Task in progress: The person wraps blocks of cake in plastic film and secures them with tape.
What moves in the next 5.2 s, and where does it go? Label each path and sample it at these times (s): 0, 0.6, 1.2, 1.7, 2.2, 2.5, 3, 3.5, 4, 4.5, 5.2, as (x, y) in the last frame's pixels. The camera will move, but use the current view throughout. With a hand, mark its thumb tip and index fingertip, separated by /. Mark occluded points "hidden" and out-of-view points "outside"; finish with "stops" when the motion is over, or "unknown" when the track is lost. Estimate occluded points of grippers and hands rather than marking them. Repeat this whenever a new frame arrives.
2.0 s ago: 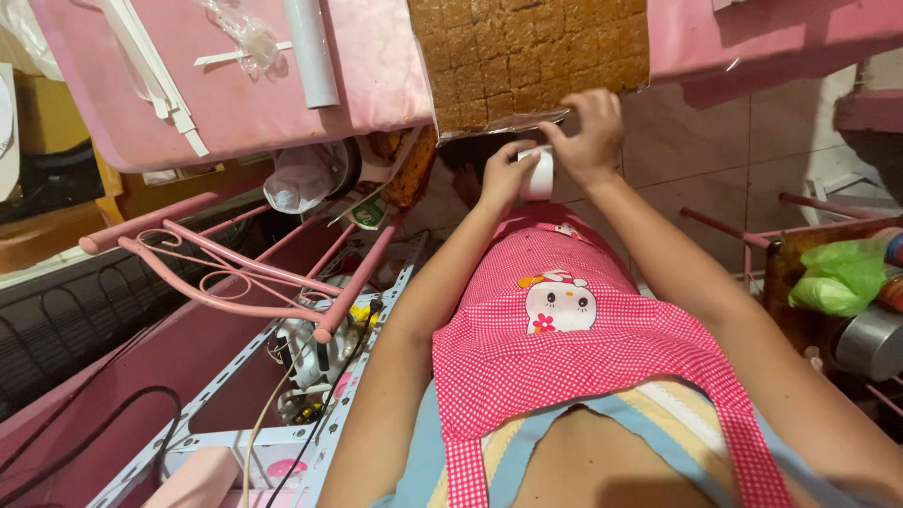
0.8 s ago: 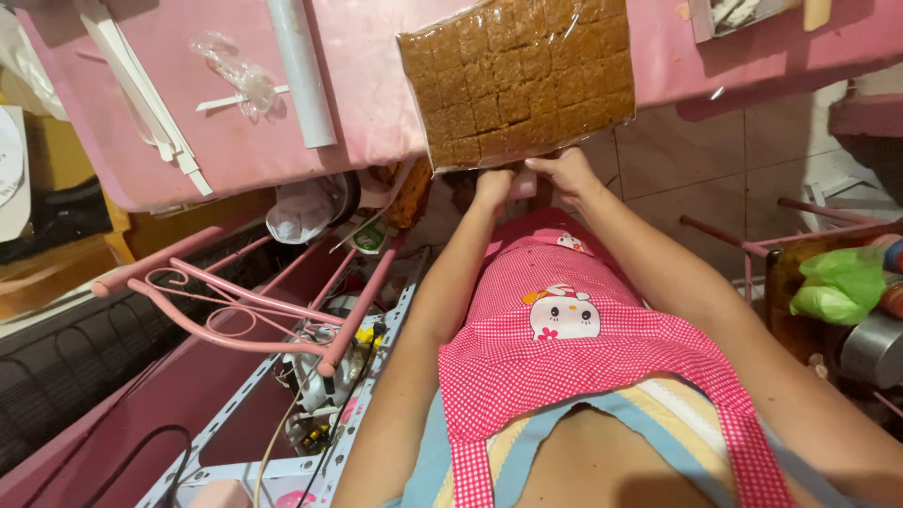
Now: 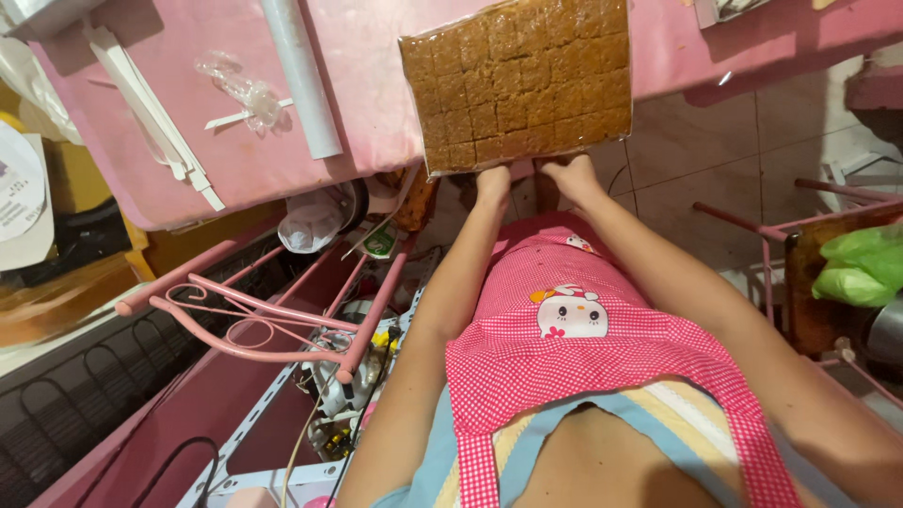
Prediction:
roll of clear tape: (521, 169) (513, 178) (522, 200) (510, 209) (512, 216) (512, 226) (508, 230) (510, 236) (503, 243) (505, 244) (444, 222)
pink-handled scissors: hidden outside outside (654, 11) (662, 37) (662, 37) (640, 33) (623, 196) (605, 210) (557, 217) (646, 101)
left hand: (520, 162)/(516, 156) (510, 163)/(511, 160) (519, 168)/(517, 181) (519, 201)/(509, 179) (532, 210)/(512, 190) (530, 212)/(520, 201) (513, 213)/(508, 212) (514, 223)/(511, 216) (510, 229)/(510, 223) (511, 228)/(509, 220) (458, 240)/(453, 213)
right hand: (535, 166)/(543, 149) outside outside (655, 34)/(658, 3) (510, 182)/(512, 178) (516, 184)/(515, 177) (635, 48)/(656, 20) (638, 228)/(615, 189) (628, 244)/(614, 208) (579, 250)/(562, 213) (633, 139)/(657, 89)

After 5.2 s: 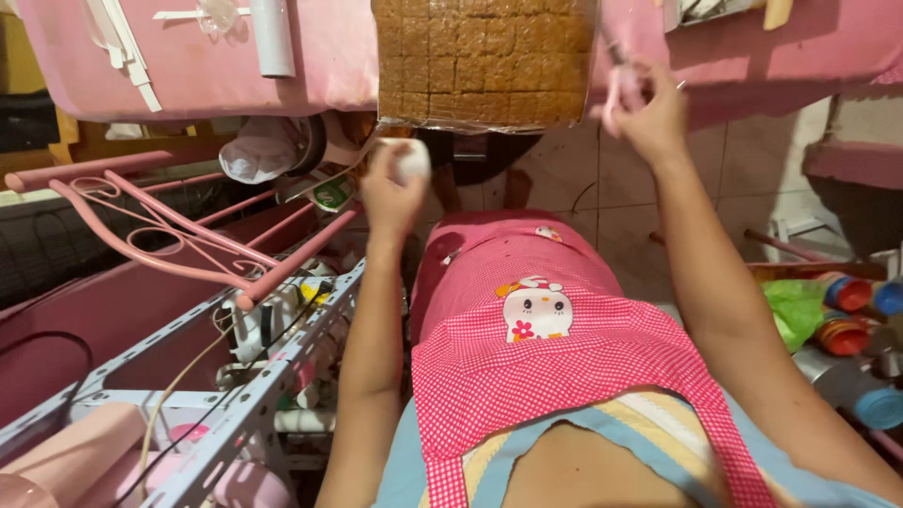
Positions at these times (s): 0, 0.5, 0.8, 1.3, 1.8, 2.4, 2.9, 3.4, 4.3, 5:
film-wrapped brown cake block: (484, 56) (484, 56) (484, 56) (496, 58) (500, 47) (510, 37) (512, 26) (500, 9) (482, 7) (497, 1)
roll of clear tape: (404, 162) (326, 5) (329, 30) stops
pink-handled scissors: (619, 73) (640, 15) stops
left hand: (412, 177)/(411, 147) (357, 37)/outside (410, 17)/outside outside outside outside outside outside (423, 25)/(425, 30) (428, 21)/(401, 4)
right hand: (601, 111)/(631, 64) (599, 74)/(594, 86) (479, 152)/(486, 141) (473, 125)/(478, 114) (489, 99)/(491, 89) (507, 93)/(518, 86) (571, 56)/(590, 36) outside outside (597, 50)/(600, 23)

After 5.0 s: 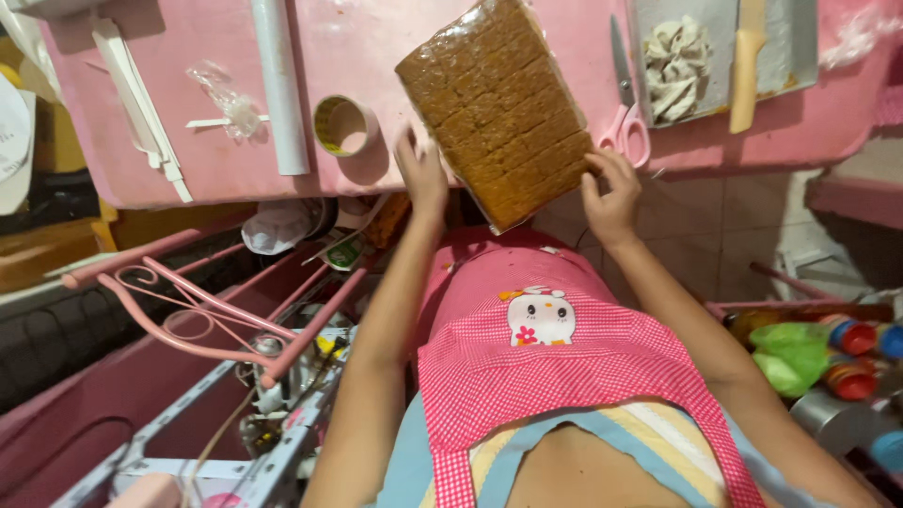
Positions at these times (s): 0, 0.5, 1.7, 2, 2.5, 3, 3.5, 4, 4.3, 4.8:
film-wrapped brown cake block: (495, 113) (509, 118) (482, 136) (480, 151) stops
left hand: (433, 142)/(409, 126) (409, 77)/(404, 62) (434, 227)/(427, 223) (456, 220)/(456, 218) (445, 226)/(445, 227) (446, 223)/(442, 227) (451, 231)/(448, 231) (448, 222)/(454, 221) (463, 219)/(469, 217) (467, 220)/(470, 220)
right hand: (585, 173)/(586, 154) (551, 201)/(557, 185) (583, 124)/(584, 107) (555, 203)/(554, 201) (534, 205)/(534, 208) (510, 210)/(512, 208) (495, 209)/(497, 210) (515, 199)/(519, 204) (517, 200)/(522, 202) (511, 203)/(518, 208)

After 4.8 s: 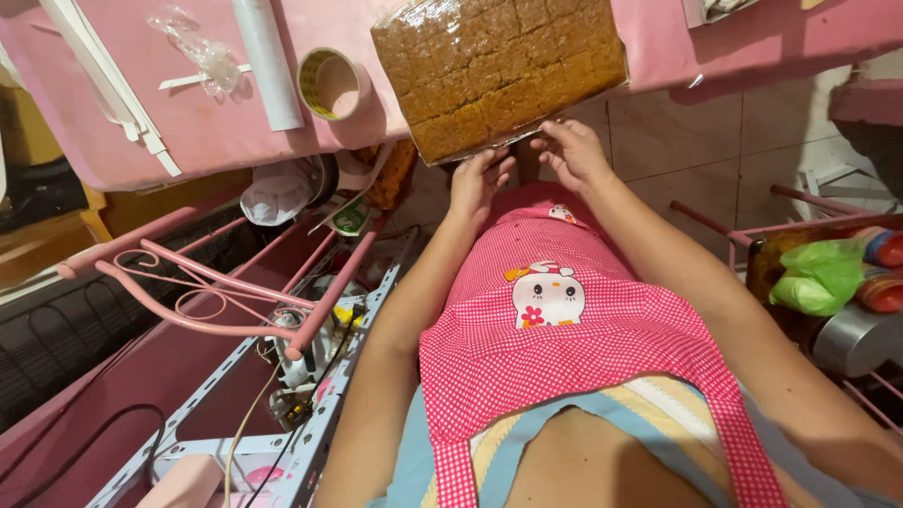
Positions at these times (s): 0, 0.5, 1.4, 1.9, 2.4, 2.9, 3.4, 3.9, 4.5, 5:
film-wrapped brown cake block: (499, 68) (499, 68) (490, 52) (493, 46) stops
roll of clear tape: (333, 83) (333, 83) (333, 83) (333, 83) (331, 81) (486, 136) (505, 139) (511, 152) (514, 183) (504, 190)
left hand: (494, 150)/(496, 150) (490, 143)/(495, 142) (468, 150)/(477, 137) (406, 147)/(379, 124) (361, 109)/(361, 109) (477, 182)/(479, 172) (496, 163)/(490, 152) (494, 148)/(495, 150) (529, 229)/(521, 178) (514, 174)/(511, 177)
right hand: (543, 124)/(551, 129) (536, 122)/(536, 122) (606, 53)/(606, 35) (601, 51)/(604, 36) (611, 80)/(623, 52) (492, 154)/(497, 97) (541, 147)/(542, 121) (522, 186)/(523, 148) (527, 166)/(534, 170) (498, 157)/(509, 160)

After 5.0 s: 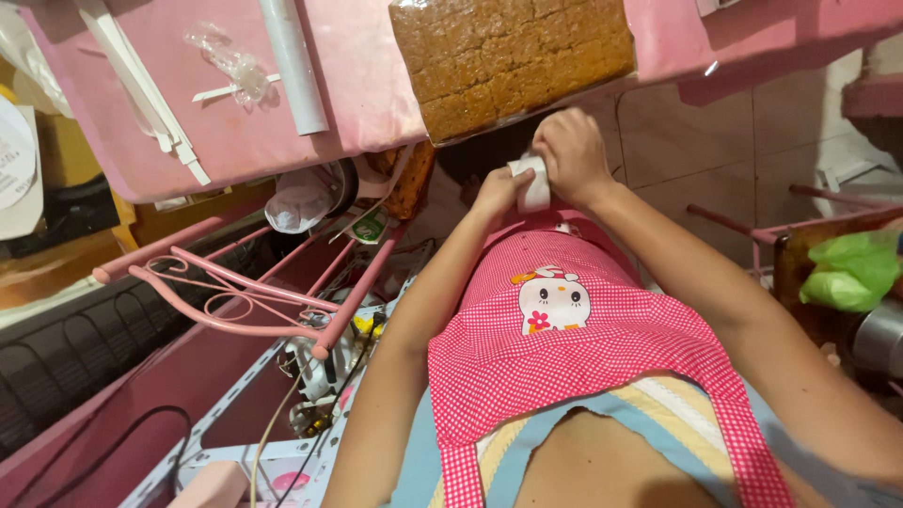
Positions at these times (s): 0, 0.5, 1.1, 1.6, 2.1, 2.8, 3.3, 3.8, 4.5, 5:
roll of clear tape: (531, 183) (531, 166) (535, 163) (544, 167) (534, 184) (544, 173) (538, 187) (524, 205) stops
pink-handled scissors: hidden hidden hidden hidden hidden hidden hidden (631, 186) (596, 184) (597, 181)
left hand: (539, 167)/(536, 172) (523, 136)/(530, 147) (541, 159)/(526, 152) (550, 160)/(543, 157) (540, 167)/(532, 169) (545, 159)/(537, 151) (539, 174)/(534, 167) (523, 192)/(521, 183) (528, 194)/(526, 182) (531, 199)/(531, 189)
right hand: (530, 140)/(540, 145) (516, 99)/(522, 95) outside (554, 121)/(554, 114) (563, 119)/(567, 113) unknown

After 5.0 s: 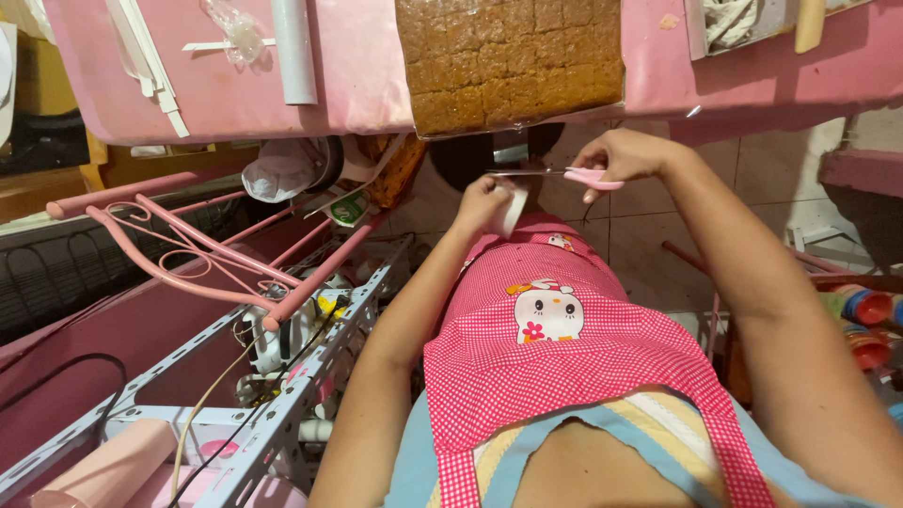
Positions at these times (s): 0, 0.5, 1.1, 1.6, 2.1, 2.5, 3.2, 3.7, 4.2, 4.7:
film-wrapped brown cake block: (509, 55) (509, 55) (509, 55) (509, 55) (514, 64) (514, 73) stops
roll of clear tape: (506, 206) (475, 188) (345, 62) (349, 63) (317, 47) stops
pink-handled scissors: (567, 174) (675, 60) (693, 9) (637, 13) stops
left hand: (512, 195)/(514, 186) (476, 174)/(469, 148) (386, 63)/(375, 34) (404, 94)/(379, 58) (403, 86)/(384, 55) (431, 124)/(408, 91) (426, 141)/(434, 148) (460, 119)/(466, 133) (461, 110)/(468, 134) (458, 111)/(476, 138)
right hand: (583, 206)/(573, 174) (642, 116)/(659, 67) (632, 84)/(638, 63) (616, 93)/(627, 78) (610, 77)/(633, 55) (607, 112)/(622, 91) (502, 177)/(522, 161) (490, 155)/(502, 145) (511, 129)/(522, 123) (511, 152)/(523, 157)

